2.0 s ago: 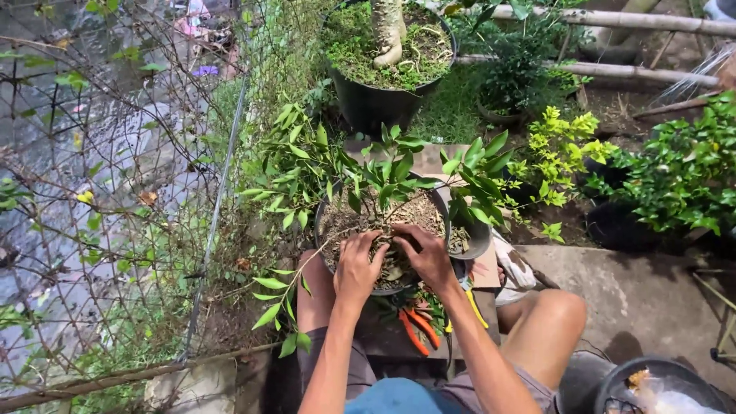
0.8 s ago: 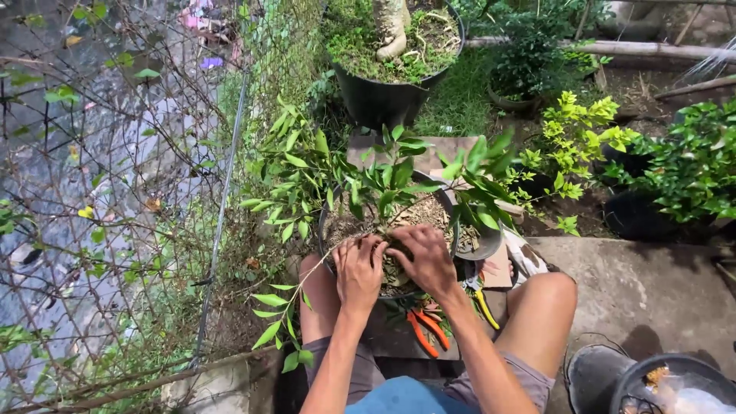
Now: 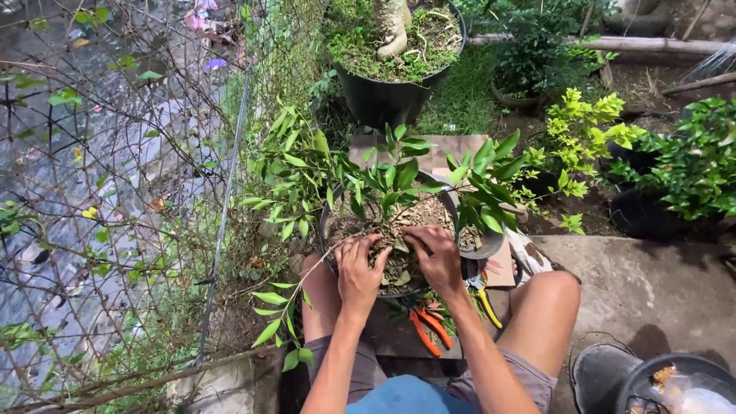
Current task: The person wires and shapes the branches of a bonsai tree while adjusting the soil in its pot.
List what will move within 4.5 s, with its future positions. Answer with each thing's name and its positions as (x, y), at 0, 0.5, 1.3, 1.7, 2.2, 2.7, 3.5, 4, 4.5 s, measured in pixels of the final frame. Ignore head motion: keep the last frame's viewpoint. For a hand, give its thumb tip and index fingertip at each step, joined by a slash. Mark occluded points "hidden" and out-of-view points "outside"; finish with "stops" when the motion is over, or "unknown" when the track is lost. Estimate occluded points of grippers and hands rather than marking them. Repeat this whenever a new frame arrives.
left hand: (390, 249)/(379, 238) (379, 242)/(372, 240) (382, 246)/(380, 245) (379, 246)/(380, 245) (378, 245)/(379, 244) (376, 245)/(374, 243) (373, 246)/(372, 246) (369, 244)/(371, 246) (394, 280)/(369, 244)
right hand: (408, 237)/(402, 230) (392, 250)/(396, 228) (406, 238)/(401, 234) (415, 232)/(413, 222) (462, 229)/(463, 232) (639, 363)/(662, 370) (415, 283)/(416, 256) (384, 248)/(380, 236) (403, 232)/(402, 226)

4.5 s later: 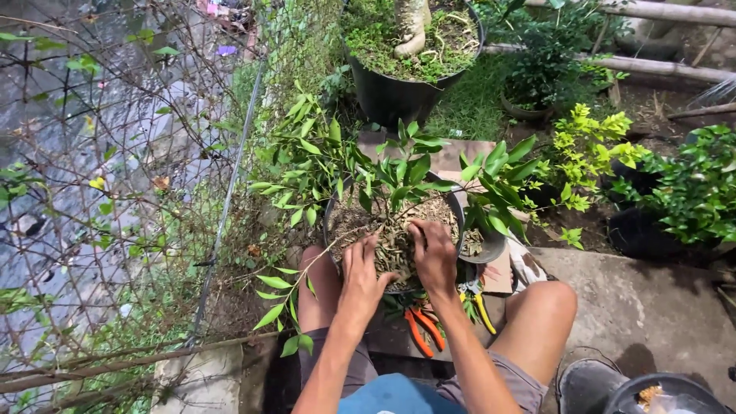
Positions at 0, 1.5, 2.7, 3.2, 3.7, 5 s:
left hand: (399, 274)/(377, 235) (415, 271)/(399, 228) (387, 248)/(385, 224) (386, 248)/(383, 228) (415, 268)/(389, 232) (384, 253)/(389, 226)
right hand: (410, 227)/(410, 221) (417, 228)/(414, 217) (412, 232)/(405, 222) (395, 241)/(398, 227) (407, 235)/(401, 226) (402, 241)/(401, 227)

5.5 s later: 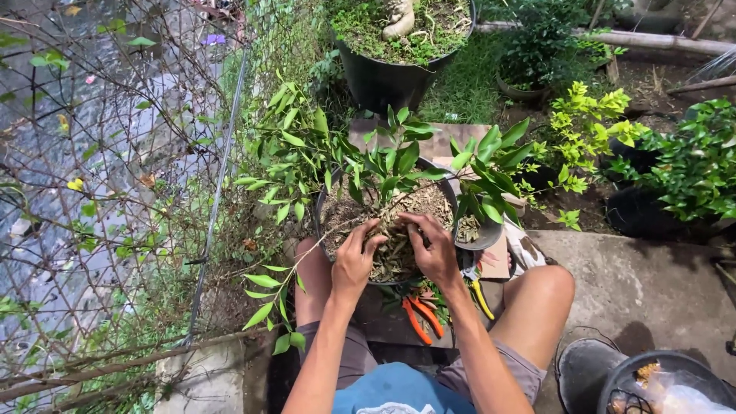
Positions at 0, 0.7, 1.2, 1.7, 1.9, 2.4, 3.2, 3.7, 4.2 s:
left hand: (382, 240)/(377, 222) (376, 229)/(363, 229) (376, 228)/(361, 224) (378, 229)/(368, 225) (384, 233)/(365, 225) (375, 230)/(364, 225) (378, 237)/(375, 225) (392, 238)/(376, 224) (393, 244)/(383, 229)
right hand: (410, 226)/(397, 214) (400, 227)/(396, 217) (402, 223)/(399, 210) (406, 261)/(404, 220) (393, 247)/(390, 211) (391, 238)/(398, 219) (401, 232)/(399, 218) stops

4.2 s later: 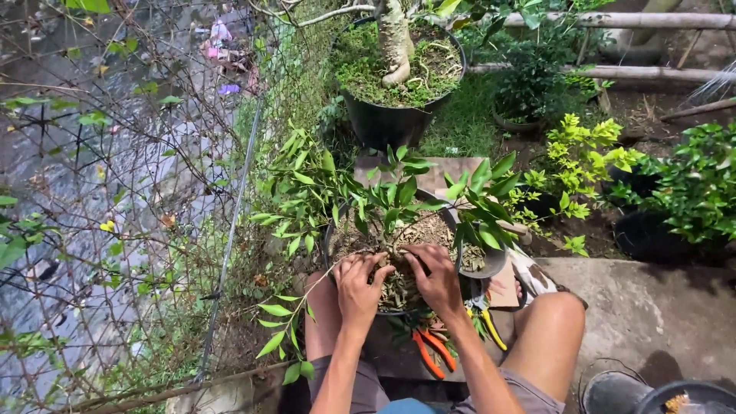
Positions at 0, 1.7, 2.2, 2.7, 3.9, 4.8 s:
left hand: (396, 269)/(385, 256) (382, 259)/(379, 259) (382, 257)/(381, 258) (381, 260)/(381, 257) (383, 285)/(365, 258) (377, 276)/(373, 254)
right hand: (407, 256)/(401, 249) (431, 227)/(421, 225) (411, 215)/(407, 219) (442, 246)/(416, 233) (418, 269)/(406, 246) (406, 265)/(399, 244)

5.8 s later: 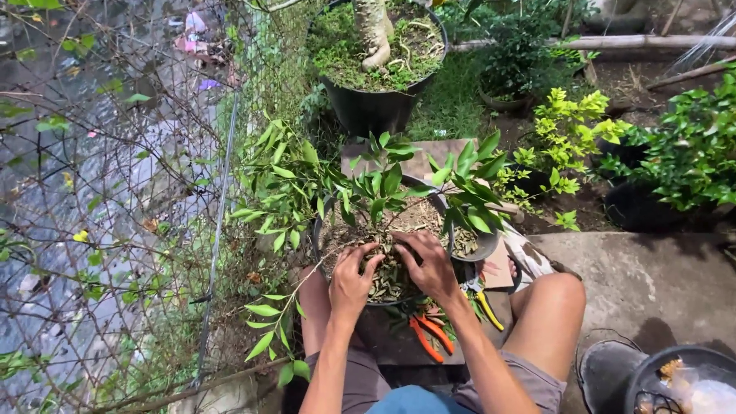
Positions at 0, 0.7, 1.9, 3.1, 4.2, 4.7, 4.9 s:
left hand: (381, 258)/(376, 246) (387, 265)/(378, 245) (397, 269)/(383, 245) (383, 256)/(383, 251) (404, 271)/(386, 252) (385, 254)/(379, 248) (382, 253)/(378, 248)
right hand: (397, 247)/(391, 236) (388, 254)/(389, 251) (398, 247)/(393, 238) (392, 252)/(390, 247) (438, 238)/(438, 235) (479, 231)/(487, 225) (453, 243)/(459, 239)

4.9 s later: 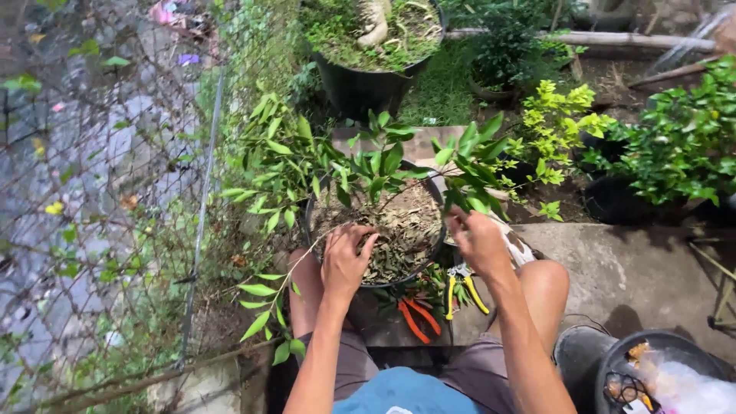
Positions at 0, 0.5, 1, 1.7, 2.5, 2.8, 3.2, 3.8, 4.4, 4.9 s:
left hand: (378, 237)/(374, 232) (364, 233)/(361, 230) (349, 234)/(345, 224) (342, 231)/(342, 209) (340, 236)/(335, 212) (350, 232)/(355, 222) (337, 225)/(330, 201) (326, 222)/(333, 206) (369, 252)/(349, 226) (375, 277)/(351, 233)
right hand: (448, 228)/(454, 225) (389, 236)/(387, 220) (370, 245)/(372, 228) (368, 238)/(371, 221) (372, 233)/(377, 223) (374, 235)/(379, 224) (377, 232)/(381, 223) (375, 235)/(377, 226) (367, 244)/(371, 228) (379, 268)/(378, 230)

